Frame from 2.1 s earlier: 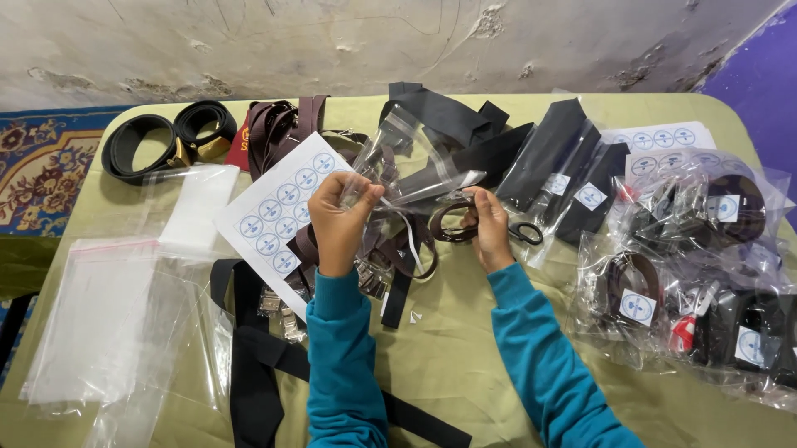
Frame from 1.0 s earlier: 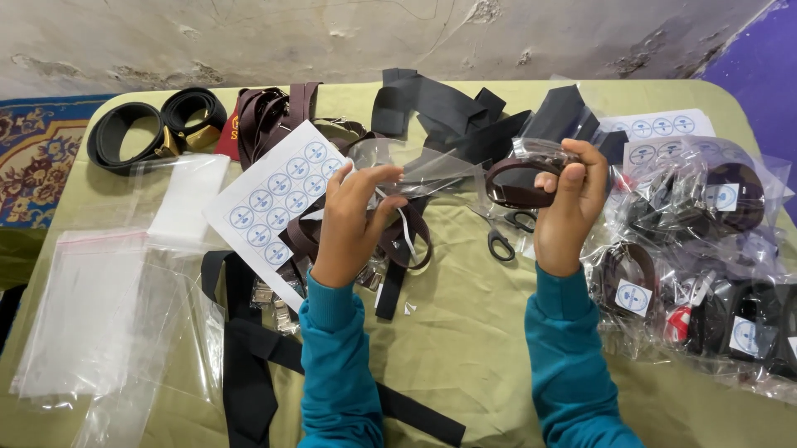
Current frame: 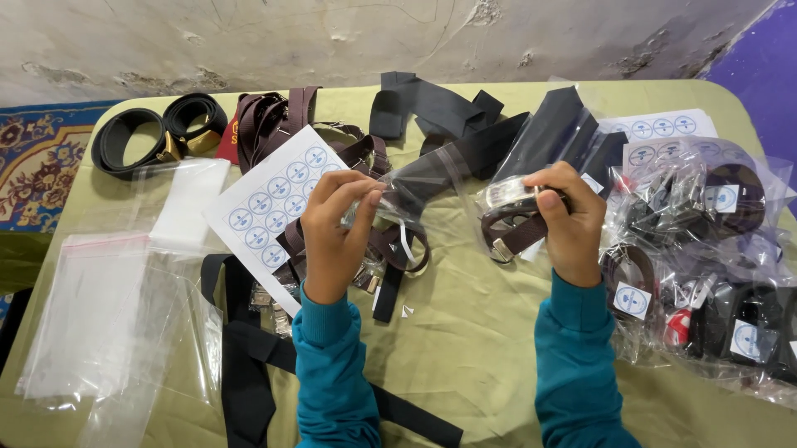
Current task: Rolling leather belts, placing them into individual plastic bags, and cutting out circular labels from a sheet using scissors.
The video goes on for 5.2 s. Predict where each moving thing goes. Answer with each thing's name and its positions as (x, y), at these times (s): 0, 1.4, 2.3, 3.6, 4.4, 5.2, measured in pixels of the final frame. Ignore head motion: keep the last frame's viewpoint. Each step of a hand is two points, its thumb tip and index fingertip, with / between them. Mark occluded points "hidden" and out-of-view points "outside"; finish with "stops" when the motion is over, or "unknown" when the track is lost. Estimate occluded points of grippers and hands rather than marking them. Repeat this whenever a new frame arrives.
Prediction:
rolled brown belt with silver buckle: (516, 217) (560, 166) (517, 179) (482, 234) (473, 225) (459, 237)
clear plastic bag: (430, 193) (446, 189) (449, 205) (446, 227) (438, 224) (435, 243)
left hand: (375, 189)/(385, 187) (398, 201)/(390, 189) (413, 210)/(405, 185) (427, 229)/(425, 206) (440, 239)/(437, 185) (438, 240)/(437, 196)
right hand: (540, 192)/(525, 183) (615, 162)/(591, 153) (573, 168)/(561, 138) (500, 231)/(475, 221) (494, 227)/(481, 211) (484, 230)/(459, 199)

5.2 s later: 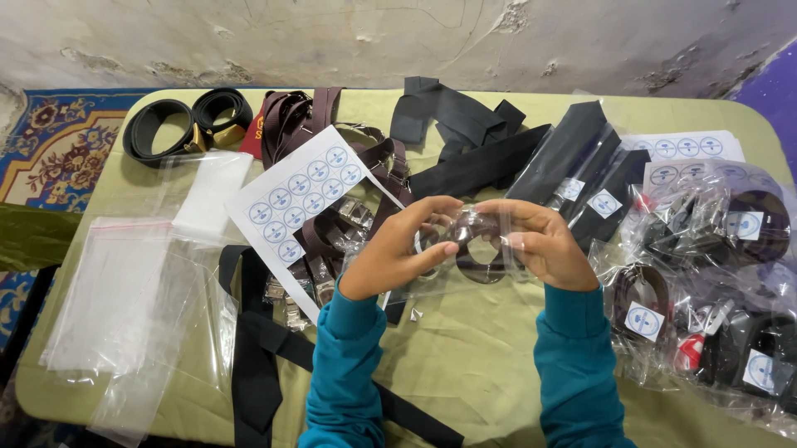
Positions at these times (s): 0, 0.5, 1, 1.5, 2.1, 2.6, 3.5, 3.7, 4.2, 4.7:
rolled brown belt with silver buckle: (479, 244) (480, 237) (457, 243) (453, 250) (420, 239) (428, 243) (444, 250) (442, 244) (461, 248) (468, 250)
clear plastic bag: (455, 249) (441, 244) (419, 243) (418, 245) (395, 233) (395, 246) (428, 240) (434, 239) (442, 253) (448, 251)
left hand: (459, 247)/(460, 202) (468, 256)/(464, 193) (456, 254)/(464, 206) (449, 231)/(437, 179) (478, 229)/(487, 195) (479, 247)/(492, 198) (452, 223)/(450, 183) (414, 218)/(408, 187) (427, 247)/(419, 244) (444, 254)/(442, 196)
right hand: (505, 238)/(481, 206) (506, 237)/(500, 203) (467, 239)/(457, 225) (457, 239)/(454, 221) (462, 235)/(458, 223) (481, 253)/(470, 245) (438, 265)/(440, 244) (454, 248)/(455, 227) (467, 247)/(470, 235) (476, 235)/(455, 209)

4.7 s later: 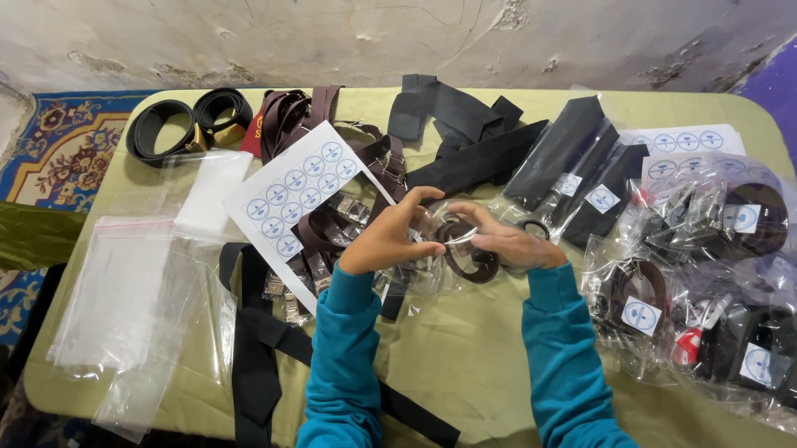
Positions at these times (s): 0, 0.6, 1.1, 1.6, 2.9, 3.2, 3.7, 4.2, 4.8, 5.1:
rolled brown belt with silver buckle: (468, 248) (473, 239) (488, 230) (476, 220) (463, 216) (463, 215) (461, 219) (480, 214) (481, 208) (483, 206)
clear plastic bag: (448, 249) (454, 234) (460, 244) (444, 231) (427, 193) (431, 205) (434, 203) (443, 182) (454, 191) (458, 174)
left hand: (444, 251)/(442, 193) (441, 246)/(408, 193) (357, 198)/(438, 221) (456, 226)/(455, 201) (412, 187)/(427, 175) (450, 198)/(444, 181) (448, 196)/(434, 175) (454, 259)/(454, 191) (491, 215)/(460, 187) (475, 209)/(461, 182)
right hand: (476, 233)/(456, 207) (490, 244)/(472, 226) (517, 232)/(504, 190) (501, 217)/(486, 186) (469, 190)/(465, 193) (463, 189)/(460, 193) (470, 198)/(454, 192) (473, 199)/(474, 191) (496, 195)/(476, 173) (503, 190)/(477, 176)

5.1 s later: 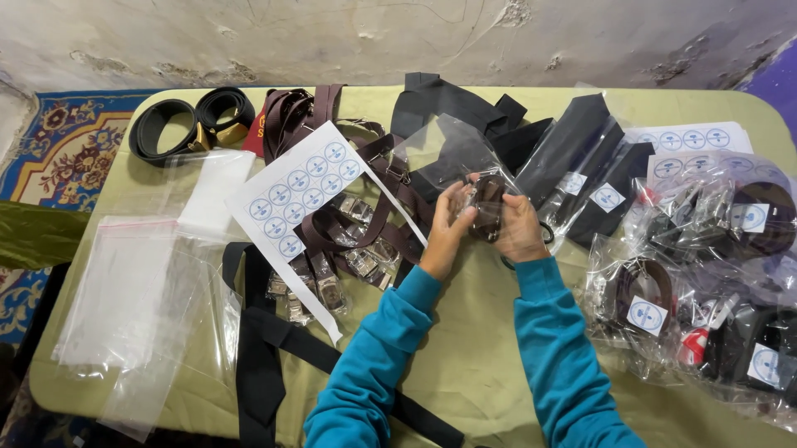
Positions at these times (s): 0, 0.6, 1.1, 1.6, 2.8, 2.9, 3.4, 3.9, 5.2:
rolled brown belt with silver buckle: (483, 207) (451, 203) (441, 202) (442, 202) (430, 208) (430, 208) (432, 202) (440, 188) (443, 190)
clear plastic bag: (458, 174) (443, 179) (439, 184) (437, 180) (429, 191) (428, 186) (428, 184) (430, 184) (442, 184)
left hand: (475, 209)/(462, 182) (417, 200)/(425, 171) (416, 201)/(424, 169) (423, 200)/(426, 169) (405, 193)/(426, 174) (410, 192)/(430, 173) (407, 192)/(437, 174) (436, 196)/(424, 173) (446, 206)/(456, 195)
right hand: (504, 190)/(477, 176) (446, 207)/(479, 191) (454, 212)/(456, 192) (439, 219)/(457, 195) (443, 246)/(437, 221) (443, 243)/(440, 222) (448, 227)/(439, 220) (447, 214)/(448, 204) (453, 215)/(457, 207)

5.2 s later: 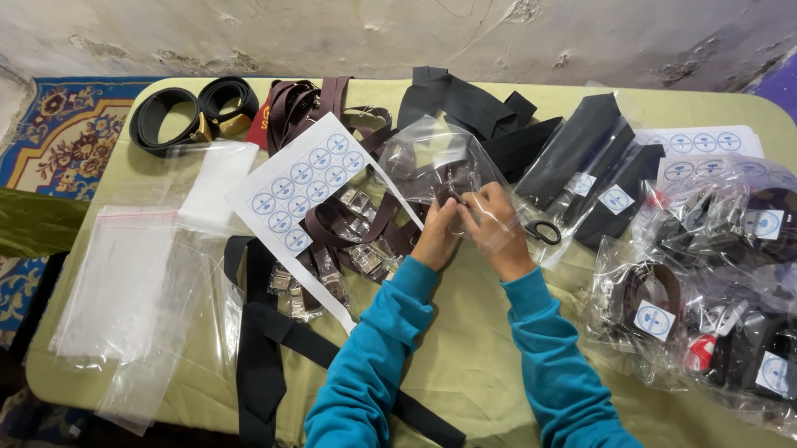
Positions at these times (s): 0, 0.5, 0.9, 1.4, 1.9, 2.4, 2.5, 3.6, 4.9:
rolled brown belt with silver buckle: (450, 184) (446, 180) (453, 169) (455, 167) (451, 170) (456, 172) (456, 172) (456, 177) (456, 205)
clear plastic bag: (448, 178) (448, 177) (458, 178) (469, 184) (469, 183) (476, 186) (476, 186) (488, 199) (500, 209)
left hand: (452, 200)/(462, 189) (465, 204)/(453, 181) (486, 226)/(471, 192) (477, 213)/(482, 210) (462, 198)/(471, 204) (451, 195)/(484, 204) (442, 193)/(480, 201) (438, 186)/(431, 164) (456, 198)/(458, 186)
right hand: (459, 209)/(463, 201) (457, 215)/(464, 181) (449, 208)/(468, 183) (467, 210)/(458, 190) (482, 216)/(459, 197) (475, 213)/(464, 190) (477, 213)/(467, 189) (474, 210)/(465, 187) (492, 202)/(480, 196)

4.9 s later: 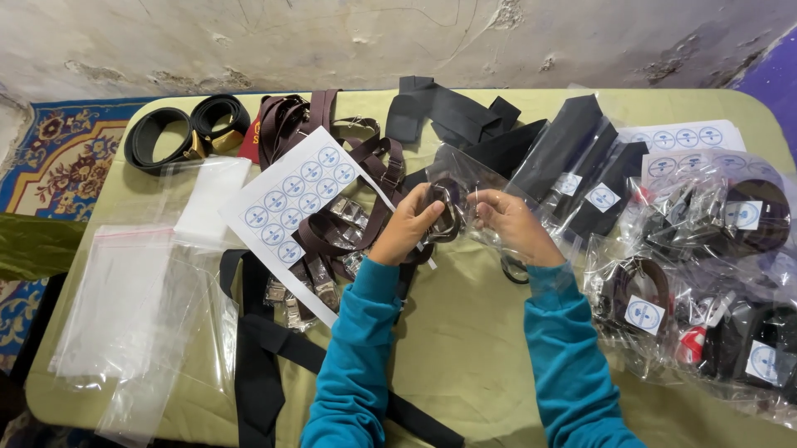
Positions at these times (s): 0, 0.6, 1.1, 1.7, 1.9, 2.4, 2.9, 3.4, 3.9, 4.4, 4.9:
rolled brown belt with silver buckle: (445, 209) (454, 207) (461, 205) (465, 203) (465, 207) (468, 209) (467, 215) (457, 210) (435, 216) (442, 210) (441, 210)
clear plastic bag: (488, 212) (490, 214) (492, 217) (492, 218) (493, 220) (492, 221) (491, 222) (492, 220) (471, 226) (486, 214) (487, 216)
left hand: (444, 203)/(446, 190) (447, 199)/(452, 193) (449, 228)/(450, 195) (454, 226)/(449, 192) (457, 228)/(452, 193) (456, 231)/(456, 208) (457, 229)/(458, 210) (451, 228)/(452, 206) (436, 224)/(442, 208) (441, 227)/(452, 200) (438, 226)/(448, 199)
right hand: (479, 205)/(469, 200) (462, 214)/(462, 209) (461, 223)/(470, 198) (461, 219)/(473, 196) (464, 218)/(475, 196) (465, 221)/(472, 198) (454, 221)/(466, 199) (476, 225)/(476, 202) (452, 227)/(456, 207) (474, 224)/(467, 199) (474, 238)/(452, 234)

